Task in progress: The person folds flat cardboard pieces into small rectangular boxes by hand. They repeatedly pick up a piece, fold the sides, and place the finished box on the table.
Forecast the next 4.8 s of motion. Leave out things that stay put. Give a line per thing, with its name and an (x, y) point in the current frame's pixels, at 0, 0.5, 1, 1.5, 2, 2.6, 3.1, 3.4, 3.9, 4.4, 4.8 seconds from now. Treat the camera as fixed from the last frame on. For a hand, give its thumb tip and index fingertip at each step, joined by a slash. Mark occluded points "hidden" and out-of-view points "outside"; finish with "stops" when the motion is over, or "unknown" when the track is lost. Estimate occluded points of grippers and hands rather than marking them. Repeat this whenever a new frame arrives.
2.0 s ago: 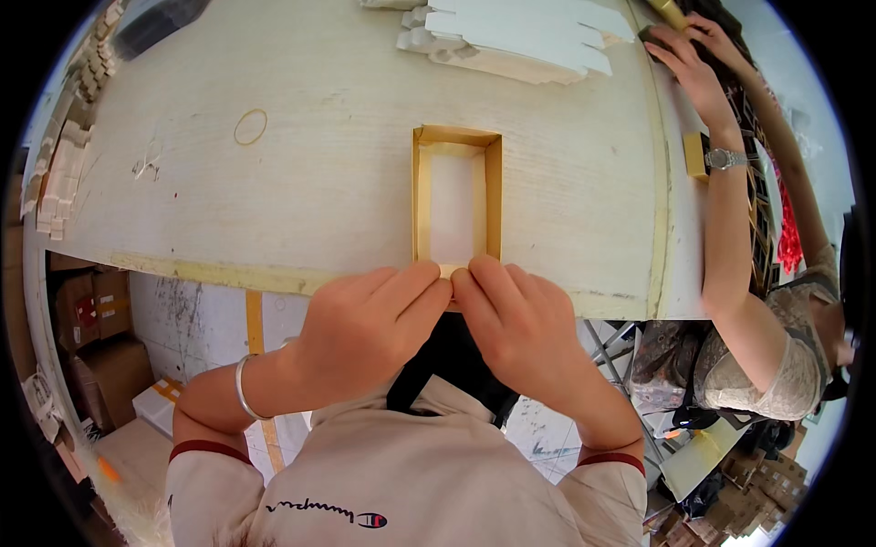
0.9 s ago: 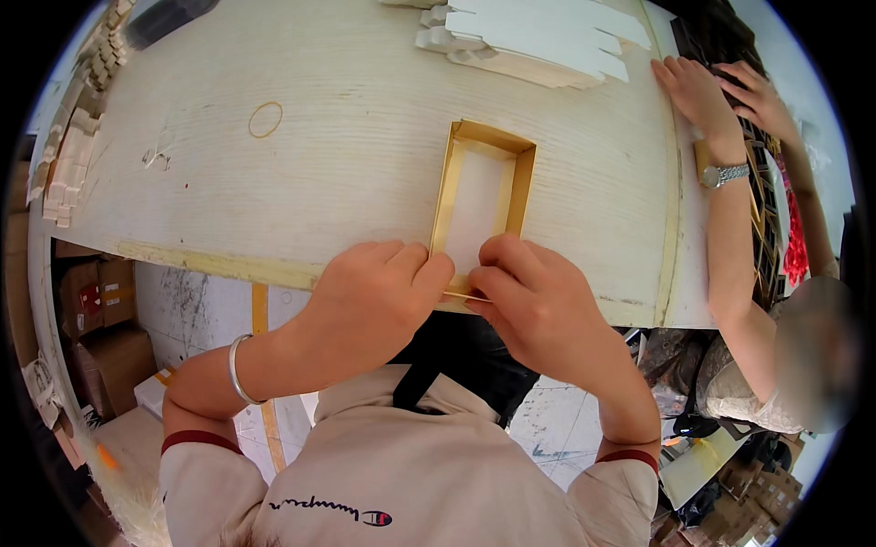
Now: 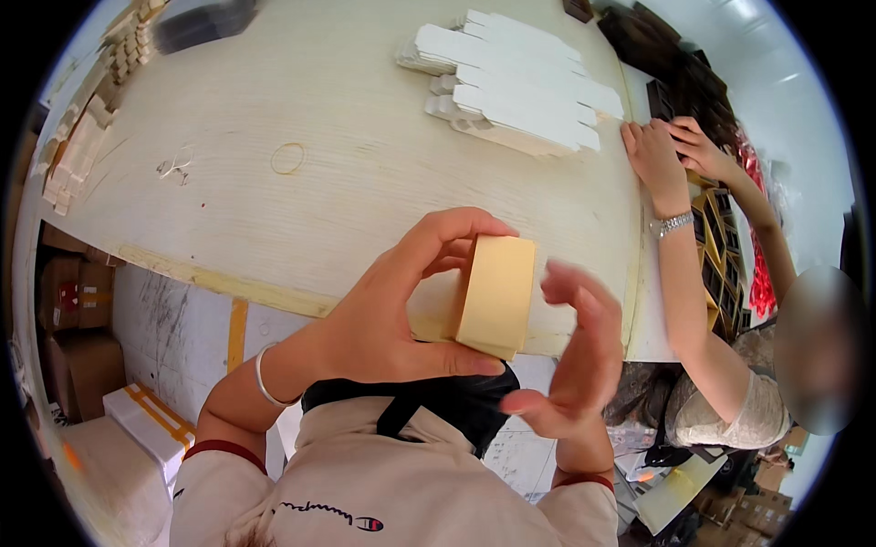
gold and white cardboard box: (495, 295) (451, 330) (482, 350) (731, 166) stops
gold and white cardboard box: (520, 77) (520, 77) (520, 77) (520, 77) (542, 66) (472, 271) (478, 262) (468, 293) (488, 275) (450, 307) (460, 297)
left hand: (491, 374)/(508, 226) (417, 291)/(503, 244) (500, 297)/(520, 290) (508, 139)/(523, 110) (494, 86)/(512, 79) (417, 354)/(430, 352) (444, 321)/(471, 288) (437, 361)/(455, 329) (458, 335)/(456, 288) (433, 275)/(462, 256) (470, 264)/(491, 256)
right hand: (485, 403)/(550, 289) (509, 361)/(537, 262) (548, 313)/(553, 304) (606, 208)/(603, 200) (581, 221)/(580, 210) (520, 354)/(516, 343) (501, 322)/(507, 296) (482, 359)/(493, 331) (479, 329)/(484, 308) (478, 391)/(486, 362) (460, 337)/(471, 327)

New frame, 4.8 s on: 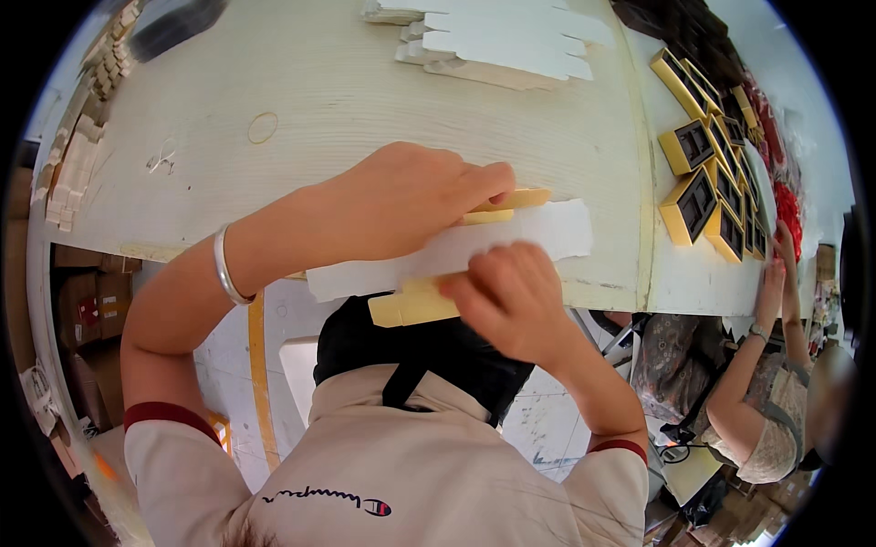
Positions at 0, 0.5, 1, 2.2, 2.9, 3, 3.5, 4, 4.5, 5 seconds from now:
gold and white cardboard box: (449, 250) (451, 252) (453, 249) (481, 226) (472, 213) (468, 214) (466, 212) (471, 203) (473, 196) (478, 200)
left hand: (457, 213)/(479, 200) (462, 220)/(486, 198) (430, 226)/(464, 220) (384, 271)/(428, 264) (444, 292)/(449, 284) (443, 290)/(451, 283) (461, 329)/(455, 277) (450, 275)/(440, 261) (446, 294)/(451, 271) (449, 297)/(458, 284)
right hand: (455, 296)/(464, 284) (474, 289)/(478, 282) (484, 283)/(499, 265) (490, 321)/(502, 296) (478, 289)/(478, 275) (487, 306)/(480, 290) (490, 297)/(487, 296) (474, 291)/(480, 257) (467, 295)/(476, 256) (475, 303)/(479, 267)

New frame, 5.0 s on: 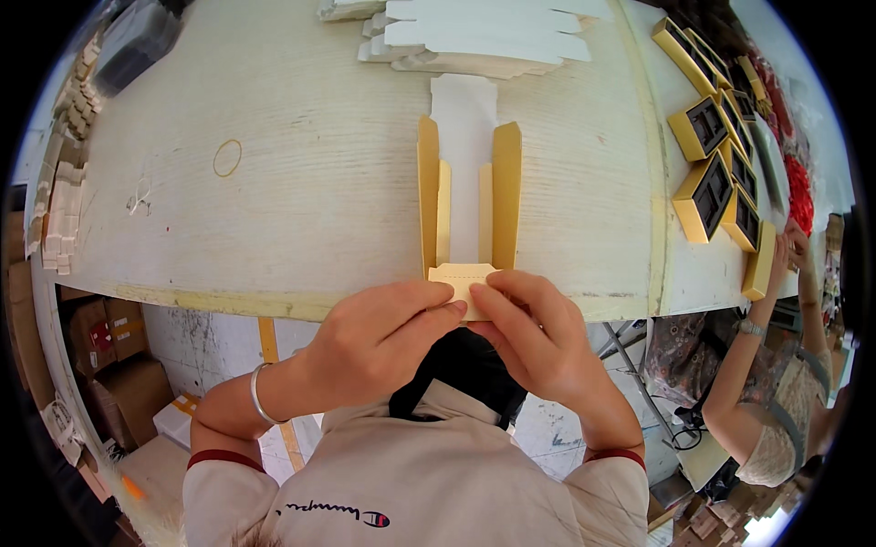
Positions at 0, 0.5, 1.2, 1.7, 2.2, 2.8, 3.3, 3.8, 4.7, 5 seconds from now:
gold and white cardboard box: (465, 216) (467, 221) (472, 217) (460, 213) (471, 209) (477, 231) (447, 220) (452, 216) (456, 202) (459, 198)
left hand: (444, 319)/(451, 310) (438, 319)/(445, 304) (422, 310)/(431, 296) (434, 313)/(432, 296) (431, 307)/(424, 296) (365, 258)/(391, 249) (410, 323)/(419, 285) (438, 310)/(423, 299) (444, 323)/(452, 283) (435, 287)/(431, 262)
right hand: (472, 323)/(472, 289) (478, 319)/(484, 305) (488, 336)/(466, 305) (467, 335)/(444, 308) (503, 314)/(492, 282) (518, 290)/(508, 252) (520, 315)/(480, 272) (476, 303)/(494, 298) (483, 303)/(472, 289) (473, 296)/(469, 271)

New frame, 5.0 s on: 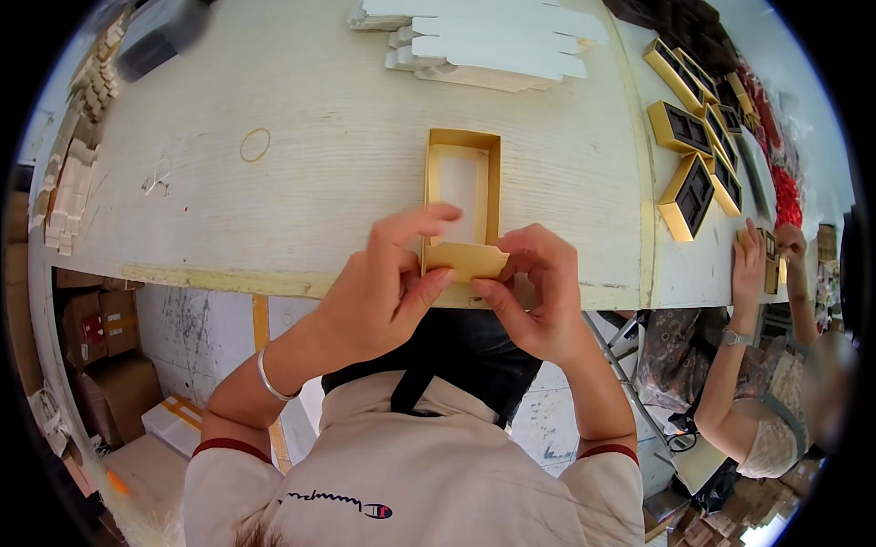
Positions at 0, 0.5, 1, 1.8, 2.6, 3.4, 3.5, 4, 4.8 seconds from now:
gold and white cardboard box: (461, 205) (461, 203) (458, 207) (450, 210) (718, 70) stops
gold and white cardboard box: (493, 27) (493, 27) (493, 27) (493, 27) (511, 3) (486, 230) (478, 241) (473, 253) (441, 275)
left hand: (447, 271)/(445, 246) (437, 281)/(443, 265) (430, 281)/(434, 280) (425, 293)/(423, 290) (429, 249)/(442, 231) (420, 322)/(436, 305) (427, 312)/(441, 291) (437, 324)/(442, 300) (406, 226)/(435, 195)
right hand: (480, 283)/(478, 258) (480, 286)/(469, 256) (489, 288)/(481, 282) (474, 291)/(467, 280) (525, 95)/(527, 40) (514, 325)/(514, 312) (517, 311)/(520, 290) (499, 324)/(494, 295) (489, 340)/(480, 304)

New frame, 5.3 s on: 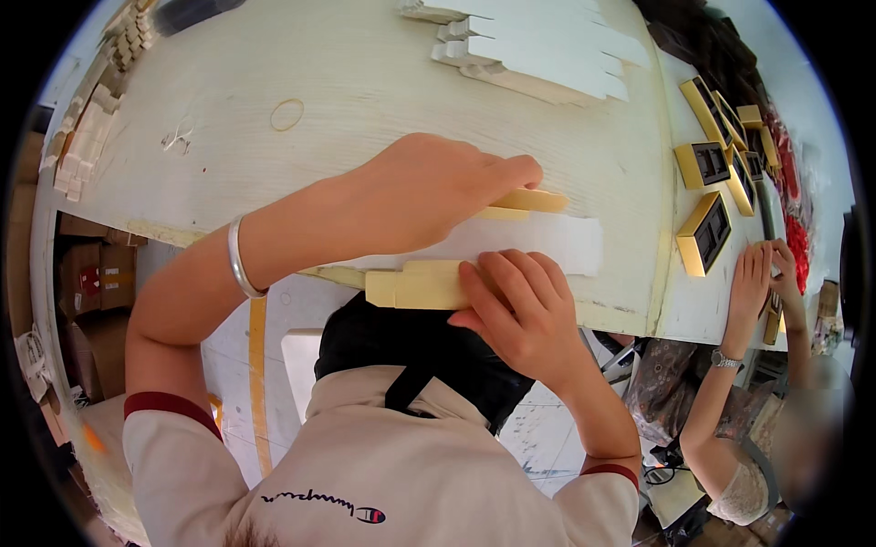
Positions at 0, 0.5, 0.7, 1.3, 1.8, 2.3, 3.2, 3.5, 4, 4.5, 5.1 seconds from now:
gold and white cardboard box: (468, 246) (462, 237) (466, 235) (455, 248) (480, 254) (494, 243) (483, 235) (491, 230) (490, 213) stops
left hand: (478, 202)/(518, 186) (428, 304)/(439, 274) (430, 289)/(439, 267) (419, 188)/(450, 159) (414, 285)/(456, 273) (434, 318)/(454, 300) (463, 340)/(470, 296) (476, 323)/(472, 298) (473, 297)/(454, 257) (458, 288)/(466, 264) (450, 295)/(479, 265)
right hand: (465, 304)/(473, 272) (471, 315)/(478, 283) (500, 306)/(497, 285) (523, 285)/(513, 266) (467, 333)/(481, 311) (473, 322)/(490, 314) (499, 323)/(496, 309) (484, 321)/(488, 283) (497, 287)/(513, 248) (494, 290)/(527, 239) (487, 301)/(495, 270)

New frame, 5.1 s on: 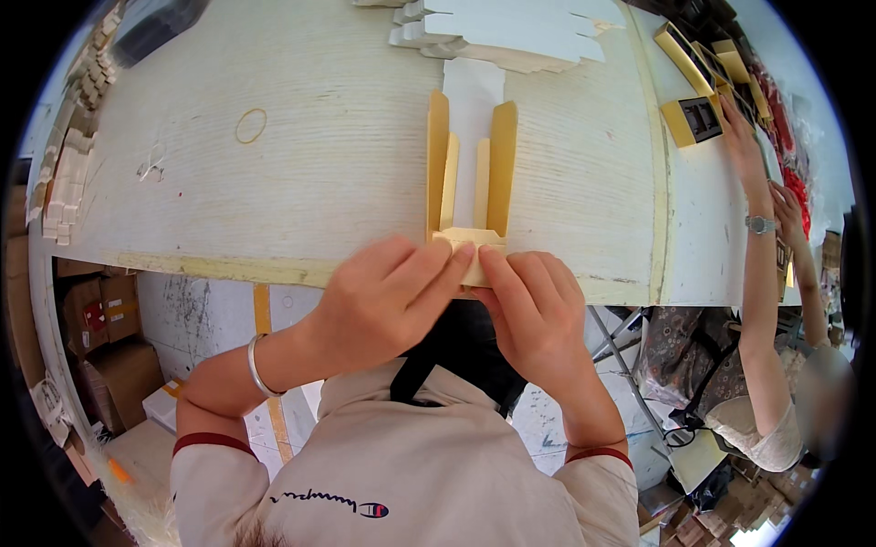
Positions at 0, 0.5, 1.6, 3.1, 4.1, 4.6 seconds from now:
gold and white cardboard box: (467, 194) (468, 195) (476, 203) (458, 236) (453, 217) (446, 215)
left hand: (441, 285)/(465, 250) (435, 285)/(444, 279) (415, 290)/(429, 281) (396, 331)/(420, 312) (442, 304)/(451, 296) (459, 341)/(471, 265)
right hand: (480, 286)/(483, 254) (484, 293)/(487, 281) (491, 302)/(485, 288) (497, 330)/(484, 298) (502, 316)/(485, 295) (485, 308)/(482, 296)

